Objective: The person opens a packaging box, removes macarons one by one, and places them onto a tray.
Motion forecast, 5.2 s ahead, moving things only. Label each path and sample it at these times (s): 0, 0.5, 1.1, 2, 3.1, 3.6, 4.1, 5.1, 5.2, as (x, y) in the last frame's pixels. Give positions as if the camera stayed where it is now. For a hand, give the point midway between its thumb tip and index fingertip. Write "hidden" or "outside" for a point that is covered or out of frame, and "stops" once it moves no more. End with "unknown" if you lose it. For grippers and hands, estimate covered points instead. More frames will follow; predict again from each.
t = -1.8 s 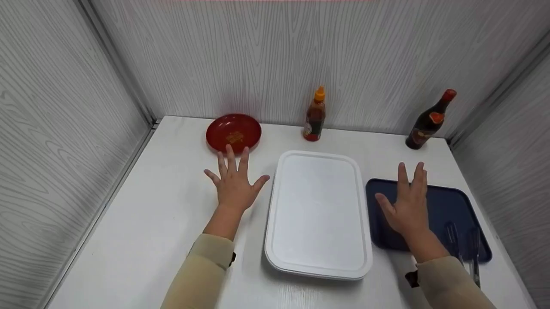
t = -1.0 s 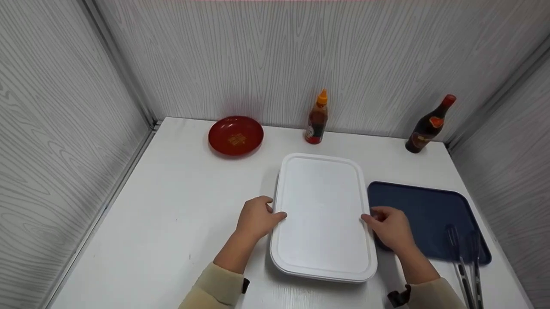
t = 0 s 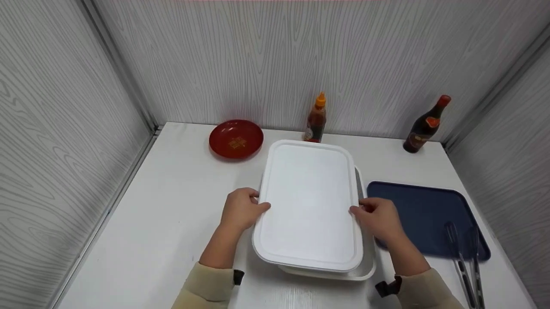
white plastic box lid: (308, 203) (267, 193) (222, 197) (210, 216) stops
left hand: (260, 195) (215, 189) (171, 193) (161, 211) (163, 211) (186, 183) (270, 200) (280, 231) (280, 232)
right hand: (351, 200) (312, 195) (259, 210) (228, 231) (231, 226) (274, 195) (364, 177) (488, 237) (488, 245)

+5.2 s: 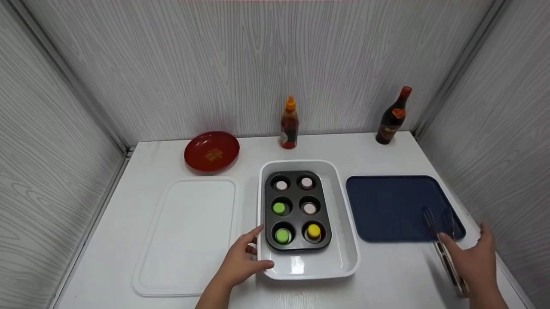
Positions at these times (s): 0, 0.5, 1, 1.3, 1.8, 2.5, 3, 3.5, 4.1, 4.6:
metal tongs: (446, 239) (446, 239) (446, 243) (446, 244) (444, 242) (403, 218) (356, 205) (326, 211) (312, 222) (310, 232)
right hand: (461, 224) (447, 246) (444, 253) (446, 256) (448, 251) (411, 228) (366, 216) (339, 219) (328, 228) (325, 234)

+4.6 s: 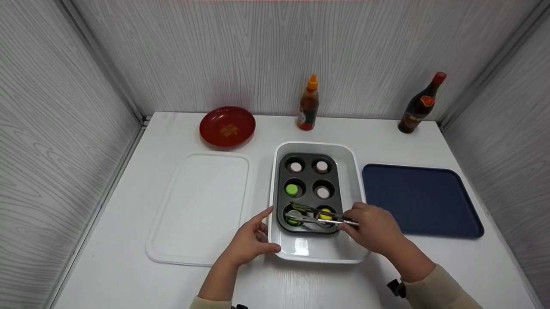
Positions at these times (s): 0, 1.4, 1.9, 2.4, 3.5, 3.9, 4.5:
metal tongs: (324, 216) (321, 215) (320, 215) (320, 215) (346, 196) (369, 175) (396, 162)
green macaron: (294, 217) (294, 217) (293, 215) (293, 214) (315, 189) (338, 164) (371, 147)
right hand: (337, 219) (335, 215) (335, 216) (333, 216) (362, 201) (385, 184) (408, 172)

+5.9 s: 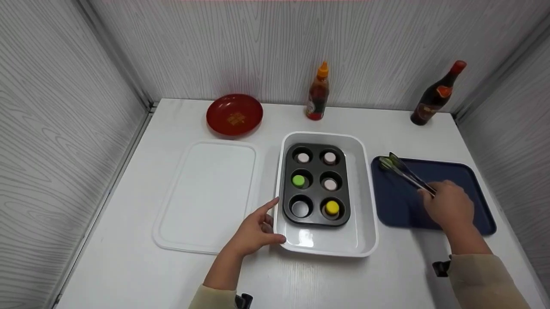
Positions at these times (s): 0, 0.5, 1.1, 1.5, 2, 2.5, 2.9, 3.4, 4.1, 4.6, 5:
metal tongs: (412, 177) (413, 175) (405, 170) (396, 165) (379, 165) (362, 164) (348, 165) (335, 174) (327, 181) stops
right hand: (419, 185) (421, 183) (414, 179) (405, 176) (389, 176) (374, 176) (361, 176) (347, 182) (340, 188) stops

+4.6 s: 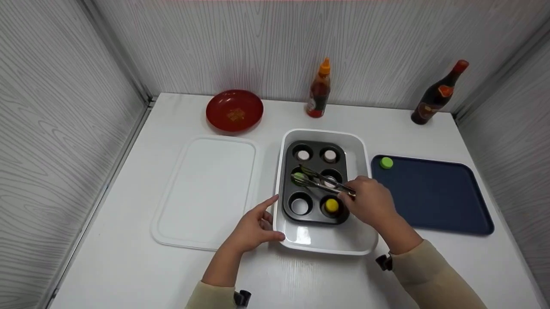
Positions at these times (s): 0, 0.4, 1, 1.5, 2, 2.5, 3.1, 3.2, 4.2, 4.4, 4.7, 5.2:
metal tongs: (327, 183) (326, 181) (325, 182) (327, 183) (333, 180) (347, 175) (387, 168) (392, 169) (435, 170) (440, 171) (443, 174) (445, 178)
green macaron: (298, 178) (299, 176) (299, 177) (301, 176) (307, 171) (320, 164) (361, 152) (366, 151) (412, 153) (417, 154) (420, 157) (424, 162)
right hand: (338, 189) (339, 189) (335, 190) (337, 189) (345, 189) (360, 185) (400, 180) (405, 179) (446, 182) (451, 184) (454, 186) (457, 190)

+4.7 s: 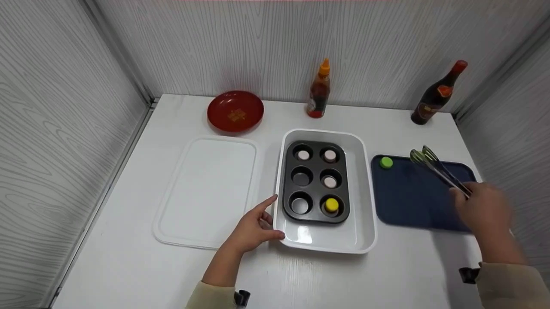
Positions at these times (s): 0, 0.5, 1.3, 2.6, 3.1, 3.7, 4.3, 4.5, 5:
metal tongs: (443, 173) (444, 177) (445, 178) (422, 165) (400, 159) (382, 154) (361, 153) (356, 152) (345, 149)
right hand: (453, 185) (456, 190) (455, 189) (430, 177) (409, 169) (394, 163) (373, 162) (369, 161) (357, 155)

